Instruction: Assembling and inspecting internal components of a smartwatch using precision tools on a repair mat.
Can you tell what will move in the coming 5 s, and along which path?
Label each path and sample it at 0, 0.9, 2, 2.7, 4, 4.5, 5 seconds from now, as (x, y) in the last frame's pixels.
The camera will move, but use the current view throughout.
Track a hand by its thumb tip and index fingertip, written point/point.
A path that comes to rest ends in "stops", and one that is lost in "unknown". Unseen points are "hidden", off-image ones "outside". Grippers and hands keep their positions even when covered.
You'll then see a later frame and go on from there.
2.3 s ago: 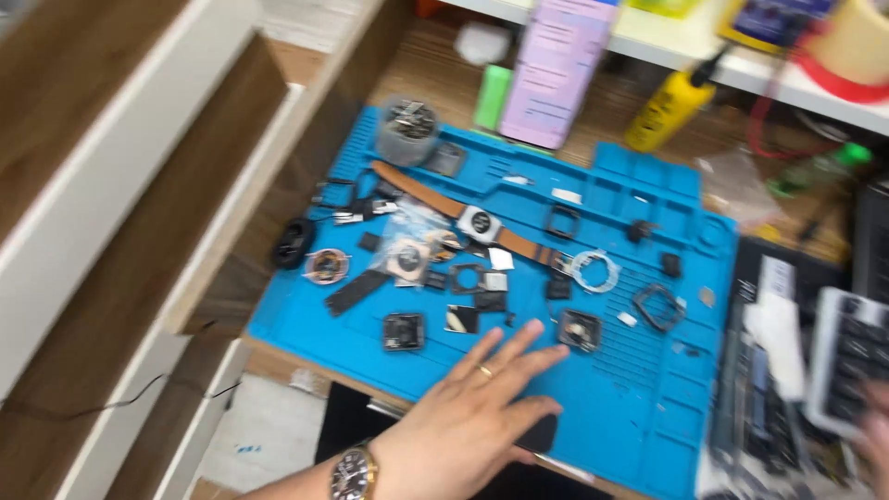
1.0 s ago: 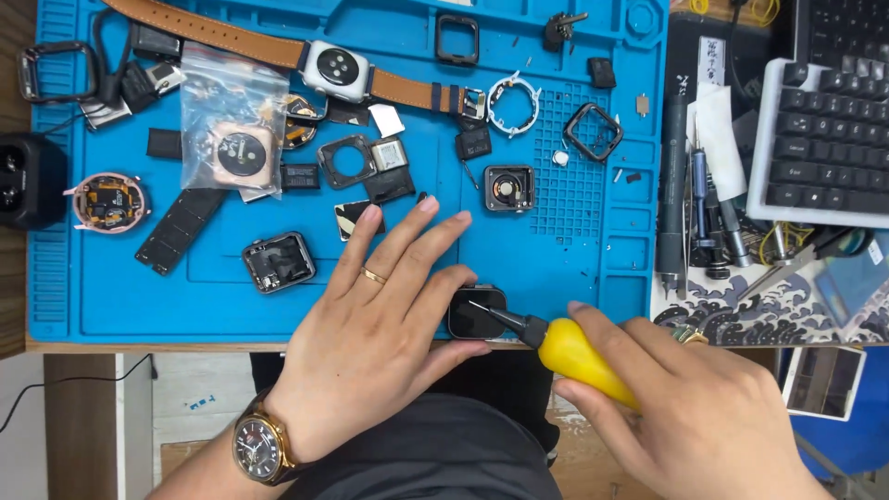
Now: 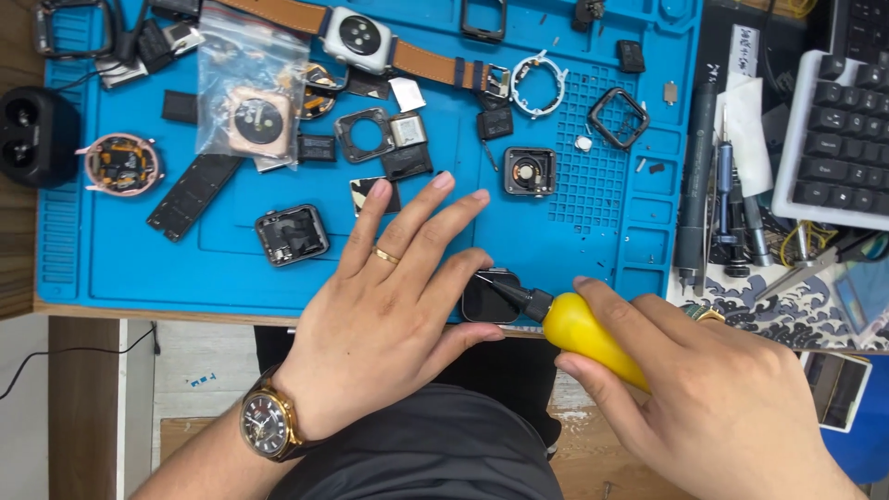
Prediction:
yellow glue bottle with black nozzle: (590, 335) (626, 376) (680, 360) outside outside stops
black smartwatch body with screen: (490, 296) (494, 295) (496, 295) (513, 306) (545, 282) stops
white keyboard with black keys: (838, 142) (838, 142) (838, 142) (838, 142) (838, 142) (838, 142) (825, 79)
left hand: (508, 333)/(481, 259) (508, 331)/(478, 261) (512, 332)/(488, 261) (525, 360)/(526, 281) (542, 387)/(536, 280) (547, 375)/(535, 257) (552, 396)/(543, 265)
right hand: (568, 365)/(586, 283) (606, 405)/(613, 326) (657, 380)/(676, 307) outside (887, 255)/(883, 249) (781, 237)/(768, 210) (786, 223)/(770, 152)

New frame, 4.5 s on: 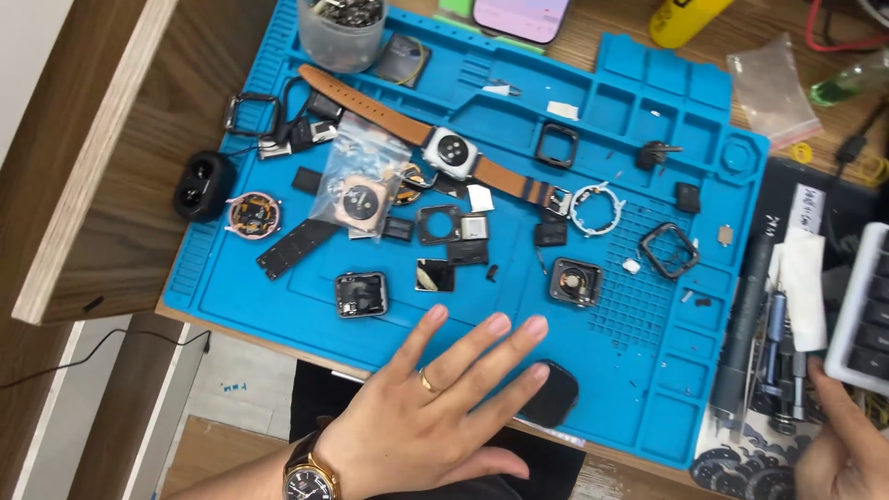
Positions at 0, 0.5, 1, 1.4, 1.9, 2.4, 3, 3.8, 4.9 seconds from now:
black smartwatch body with screen: (550, 394) (550, 394) (550, 394) (550, 394) (550, 394) (550, 394) (572, 360) (471, 336) (467, 323)
small teal pry tool: hidden (806, 335) (840, 408) outside outside outside outside (553, 332) (506, 340)
white keyboard with black keys: (864, 312) (872, 257) outside outside outside outside outside hidden hidden
left hand: (543, 483)/(549, 365) outside/(555, 375) outside/(584, 404) outside/(558, 411) (538, 498)/(552, 404) (548, 458)/(545, 372) (575, 379)/(608, 350) (469, 347)/(476, 301) (468, 327)/(463, 307)
right hand: (833, 398)/(819, 365) (834, 386)/(819, 309) (846, 417)/(883, 431) outside outside (748, 499)/(772, 480) outside (541, 347)/(562, 312) (524, 357)/(508, 330)

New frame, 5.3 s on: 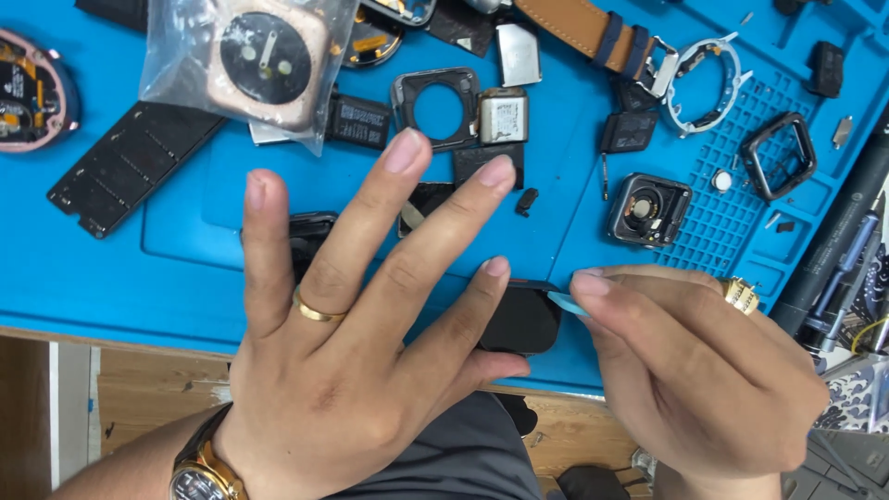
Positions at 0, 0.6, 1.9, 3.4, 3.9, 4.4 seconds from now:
black smartwatch body with screen: (521, 318) (514, 314) (515, 321) (507, 333) (533, 339) (488, 309)
small teal pry tool: (567, 303) (545, 322) (589, 311) (555, 382) (550, 380) hidden
left hand: (546, 380)/(498, 276) (535, 316)/(506, 270) (538, 391)/(485, 284) (318, 456)/(330, 373) (530, 392)/(532, 281) (547, 393)/(526, 290)
right hand: (599, 301)/(593, 290) (568, 342)/(544, 300) (585, 319)/(583, 307) (595, 350)/(543, 285) (598, 346)/(545, 292) (647, 384)/(595, 289)

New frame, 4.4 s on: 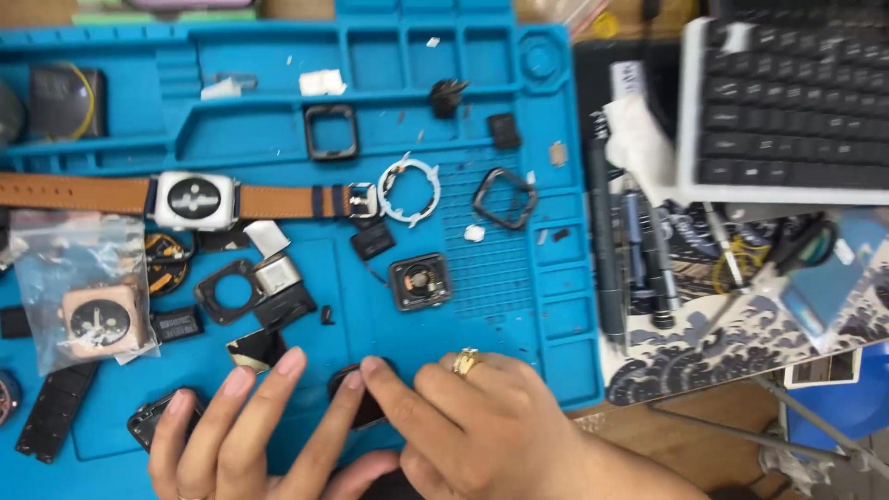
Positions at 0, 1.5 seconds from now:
black smartwatch body with screen: (358, 396) (368, 358)
left hand: (397, 449)/(356, 375) outside
right hand: (413, 419)/(366, 364) (529, 474)/(540, 436)

